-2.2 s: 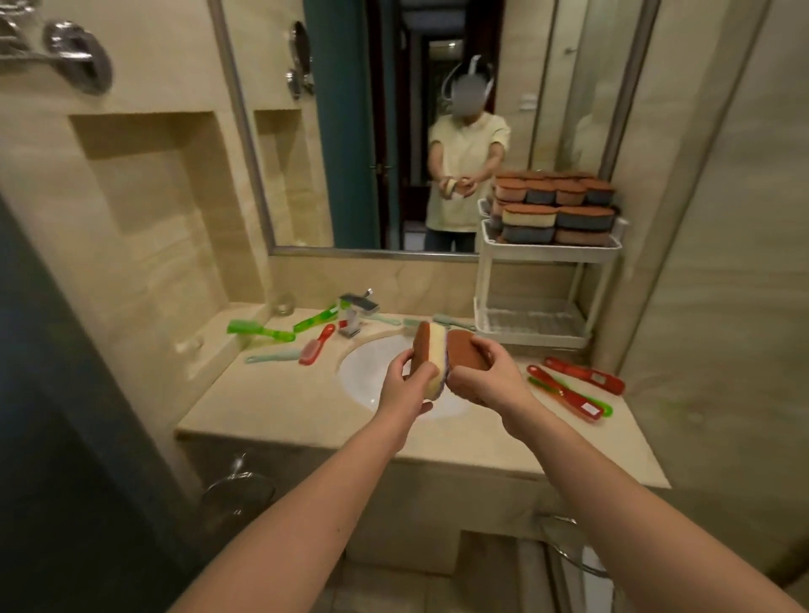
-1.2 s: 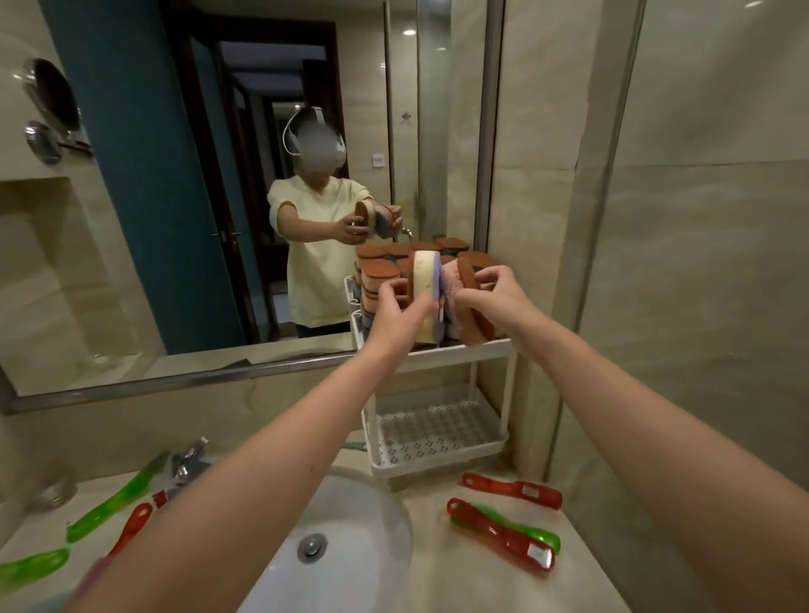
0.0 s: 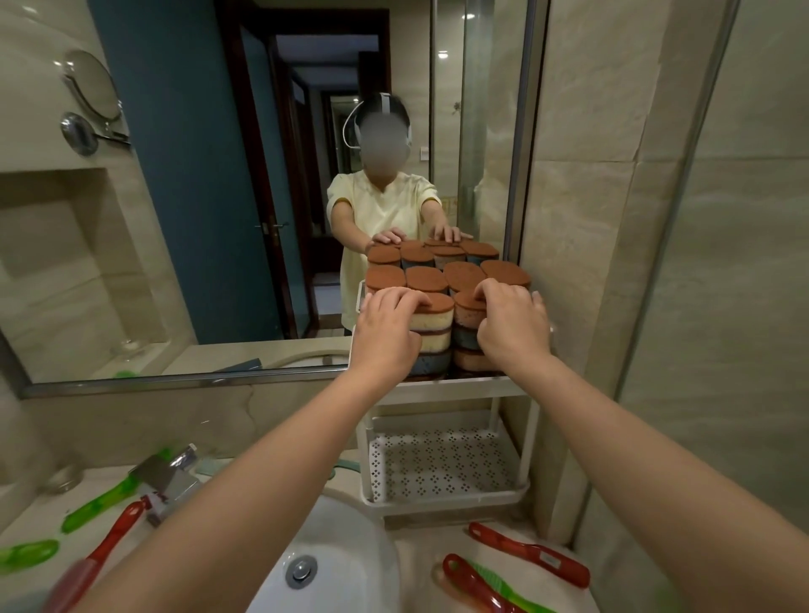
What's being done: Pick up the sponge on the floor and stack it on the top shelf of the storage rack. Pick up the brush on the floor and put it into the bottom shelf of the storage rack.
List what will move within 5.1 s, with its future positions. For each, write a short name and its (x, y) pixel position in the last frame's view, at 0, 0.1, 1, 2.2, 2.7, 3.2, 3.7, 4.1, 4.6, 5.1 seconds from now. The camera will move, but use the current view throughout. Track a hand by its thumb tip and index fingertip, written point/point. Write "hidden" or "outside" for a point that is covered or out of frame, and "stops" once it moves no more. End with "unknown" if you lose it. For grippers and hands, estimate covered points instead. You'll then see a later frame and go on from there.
yellow sponge with brown pad: (425, 312) (423, 313) (398, 321) hidden hidden hidden hidden hidden hidden hidden
left hand: (407, 333)/(427, 300) (403, 334)/(424, 300) (260, 450)/(263, 408) unknown
right hand: (497, 314)/(476, 294) (499, 315)/(479, 296) (318, 439)/(300, 399) unknown

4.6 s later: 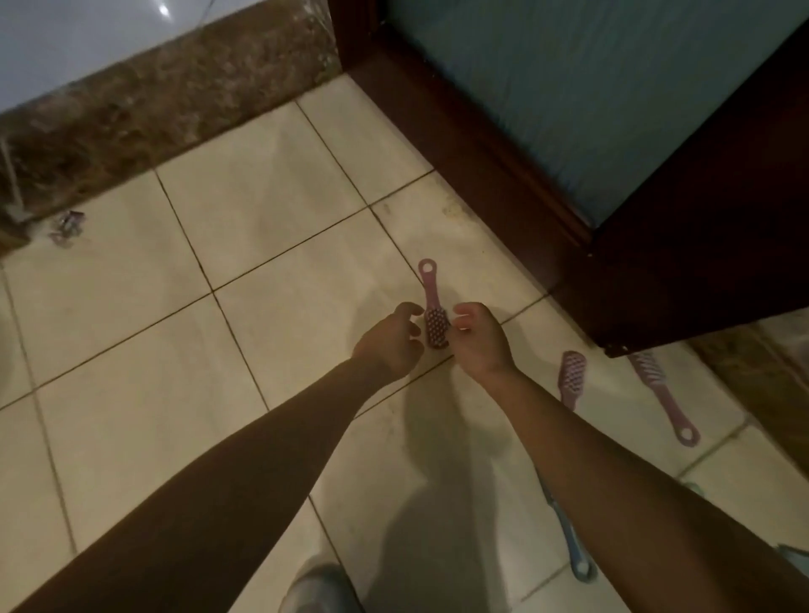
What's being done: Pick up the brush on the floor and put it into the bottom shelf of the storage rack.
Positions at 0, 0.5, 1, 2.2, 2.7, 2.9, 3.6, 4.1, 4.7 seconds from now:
pink scrub brush: (432, 305) (425, 316) (460, 365) (521, 360) (480, 306) (497, 290) hidden hidden hidden
pink scrub brush: (571, 382) (571, 382) (571, 382) (541, 376) (531, 315) (564, 317) hidden hidden hidden
left hand: (414, 339)/(420, 309) (416, 348)/(414, 320) (456, 383)/(467, 331) (528, 367)/(507, 380) (494, 307)/(468, 327) (519, 293)/(487, 339) unknown
right hand: (444, 324)/(450, 309) (439, 328)/(450, 311) (470, 352)/(462, 358) (541, 392)/(545, 407) (536, 327)/(526, 340) (576, 339)/(555, 354) unknown

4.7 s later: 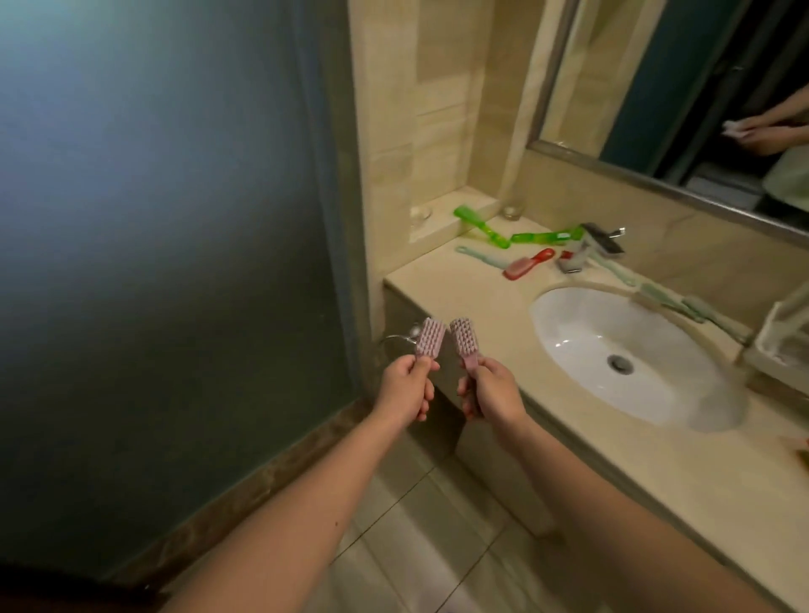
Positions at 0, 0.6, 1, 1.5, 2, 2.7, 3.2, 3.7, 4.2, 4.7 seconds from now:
pink scrub brush: (429, 346) (573, 305) (665, 321) (786, 344) outside (793, 344) (784, 335) (781, 343) (781, 343) hidden
pink scrub brush: (466, 346) (616, 317) (703, 348) outside outside outside (798, 346) (795, 353) (795, 353) hidden
left hand: (425, 358)/(437, 369) (567, 310)/(570, 316) (666, 314)/(662, 326) (759, 346)/(784, 353) outside outside (797, 371)/(788, 333) (776, 359)/outside (634, 344)/(658, 332) (457, 392)/(470, 377)
right hand: (469, 355)/(457, 370) (617, 326)/(606, 332) (697, 362)/(688, 358) outside outside outside (805, 354)/(794, 351) outside (678, 341)/(677, 330) (491, 381)/(485, 370)

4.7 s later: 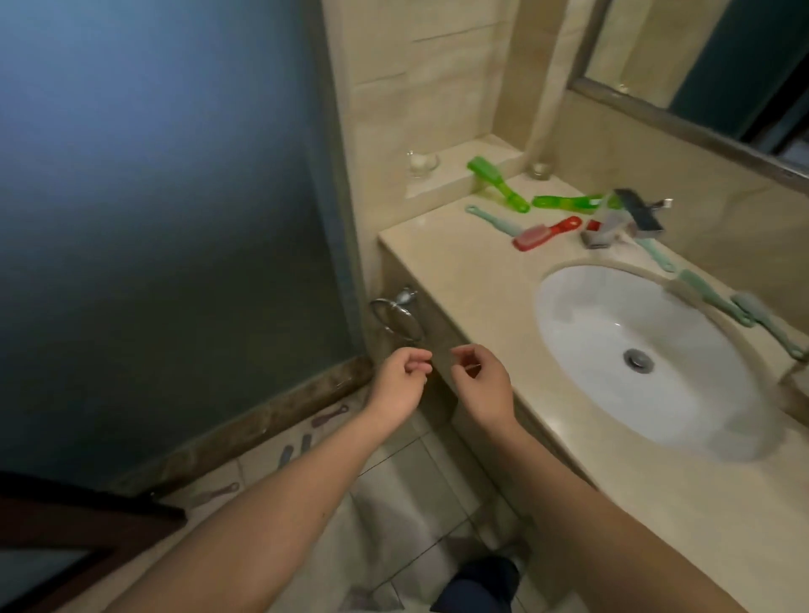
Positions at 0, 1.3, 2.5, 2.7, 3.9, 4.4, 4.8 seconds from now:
pink scrub brush: (329, 416) (329, 416) (326, 427) (319, 428) (230, 513) (227, 514) (229, 500)
pink scrub brush: (209, 495) (209, 495) (209, 495) (209, 495) (211, 495) (212, 495) (231, 483)
left hand: (416, 375)/(432, 360) (292, 434)/(290, 421) (308, 441)/(308, 433) (303, 445)/(302, 437) (224, 517)/(236, 512) (223, 518)/(233, 511) (226, 504)/(238, 499)
right hand: (455, 368)/(450, 354) (308, 413)/(304, 406) (317, 430)/(314, 427) (313, 434)/(311, 429) (225, 496)/(220, 493) (227, 493)/(225, 488) (237, 487)/(239, 491)

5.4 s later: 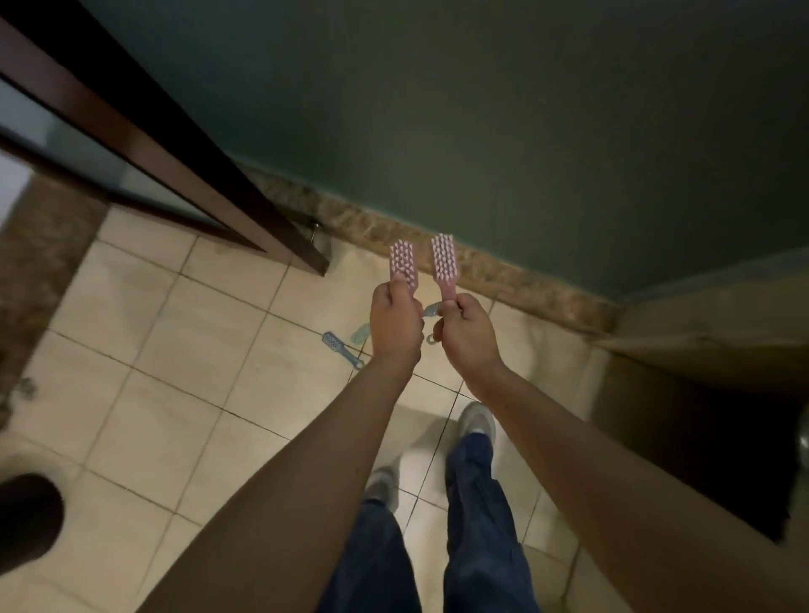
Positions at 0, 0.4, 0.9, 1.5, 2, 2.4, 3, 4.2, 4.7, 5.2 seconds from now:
pink scrub brush: (403, 272) (610, 291) hidden hidden hidden hidden hidden hidden hidden hidden
pink scrub brush: (445, 273) (689, 285) hidden hidden hidden hidden hidden hidden hidden hidden
left hand: (397, 277)/(413, 293) (541, 266)/(567, 314) unknown
right hand: (448, 301)/(434, 311) (643, 334)/(601, 343) unknown

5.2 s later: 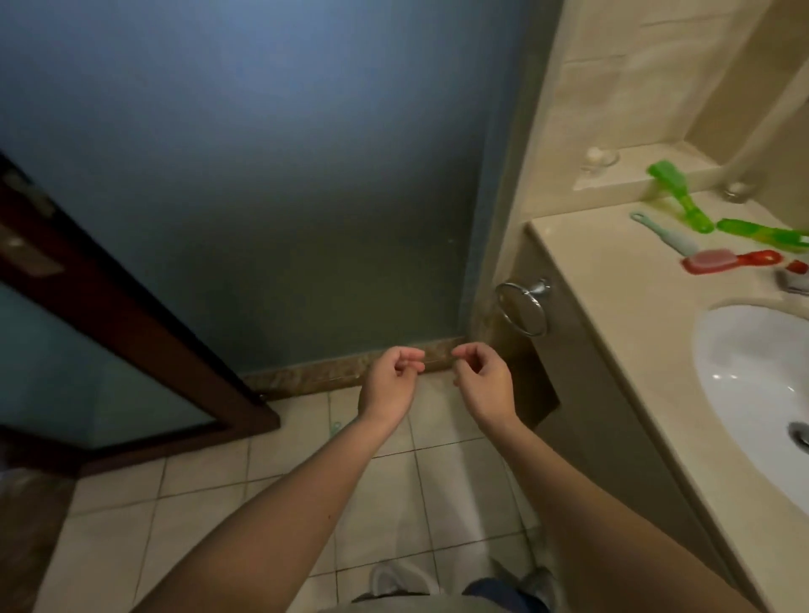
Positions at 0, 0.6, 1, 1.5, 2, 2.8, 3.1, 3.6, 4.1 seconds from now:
mint green scrub brush: hidden hidden (308, 435) (308, 435) (319, 445) (296, 462) (291, 478) (288, 485) (277, 451)
blue scrub brush: hidden hidden (317, 470) (317, 470) (317, 470) (317, 470) (317, 470) (302, 473) (302, 441)
left hand: (410, 369)/(424, 357) (271, 414)/(272, 399) (267, 441)/(266, 428) (308, 458)/(305, 448) (316, 470)/(312, 463) (296, 472)/(303, 468) (294, 488)/(297, 486) (294, 494)/(294, 494) (282, 460)/(290, 463)
right hand: (456, 362)/(451, 354) (315, 388)/(304, 380) (293, 405)/(285, 402) (321, 446)/(314, 441) (329, 454)/(319, 450) (291, 468)/(300, 461) (295, 467)/(302, 465) (305, 476)/(307, 467) (295, 443)/(301, 444)

